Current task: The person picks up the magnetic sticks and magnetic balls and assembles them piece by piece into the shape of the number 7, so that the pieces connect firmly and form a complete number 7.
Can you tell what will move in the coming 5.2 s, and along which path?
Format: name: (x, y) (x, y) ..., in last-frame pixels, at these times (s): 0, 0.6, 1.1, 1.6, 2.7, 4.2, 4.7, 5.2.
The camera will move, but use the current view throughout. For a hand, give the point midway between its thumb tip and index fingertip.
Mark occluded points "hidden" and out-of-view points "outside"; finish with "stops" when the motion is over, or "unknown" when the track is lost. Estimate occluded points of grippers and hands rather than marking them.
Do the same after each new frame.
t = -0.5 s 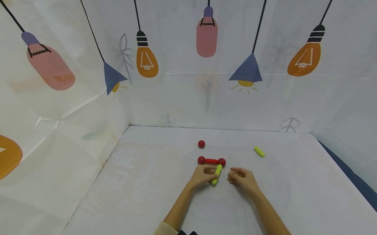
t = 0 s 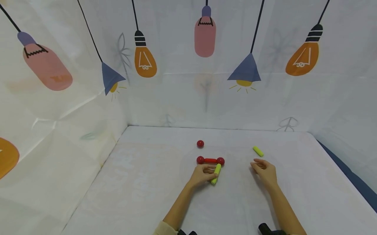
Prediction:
yellow-green magnetic stick: (258, 151) (258, 151) (258, 151) (258, 151) (252, 157) (226, 179) (218, 190) (214, 192)
right hand: (255, 163) (272, 157) (265, 152) (262, 152) (256, 157) (229, 178) (220, 189) (215, 191)

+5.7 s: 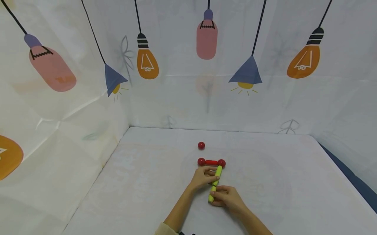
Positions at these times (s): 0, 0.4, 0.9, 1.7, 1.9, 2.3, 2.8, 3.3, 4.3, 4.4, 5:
yellow-green magnetic stick: (212, 194) (211, 194) (216, 194) (235, 181) (237, 185) (236, 185) (221, 192) (212, 199) (209, 195) (209, 194) (211, 192)
right hand: (213, 194) (212, 193) (217, 193) (237, 183) (237, 186) (236, 186) (222, 192) (212, 198) (209, 195) stops

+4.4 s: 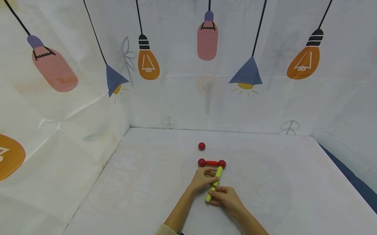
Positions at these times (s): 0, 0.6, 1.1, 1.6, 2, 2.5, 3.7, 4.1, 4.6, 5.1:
yellow-green magnetic stick: (210, 195) (212, 192) (212, 192) (212, 192) (212, 192) (212, 192) (213, 192) (213, 189) (212, 186) (212, 185)
red magnetic ball: (201, 146) (201, 146) (201, 146) (201, 146) (201, 146) (201, 146) (196, 146) (192, 153) (194, 165) (197, 176)
left hand: (219, 176) (219, 176) (217, 175) (195, 153) (195, 147) (201, 146) (196, 146) (192, 154) (195, 166) (197, 179)
right hand: (210, 195) (212, 193) (213, 193) (213, 193) (213, 193) (213, 192) (214, 192) (213, 190) (213, 186) (212, 185)

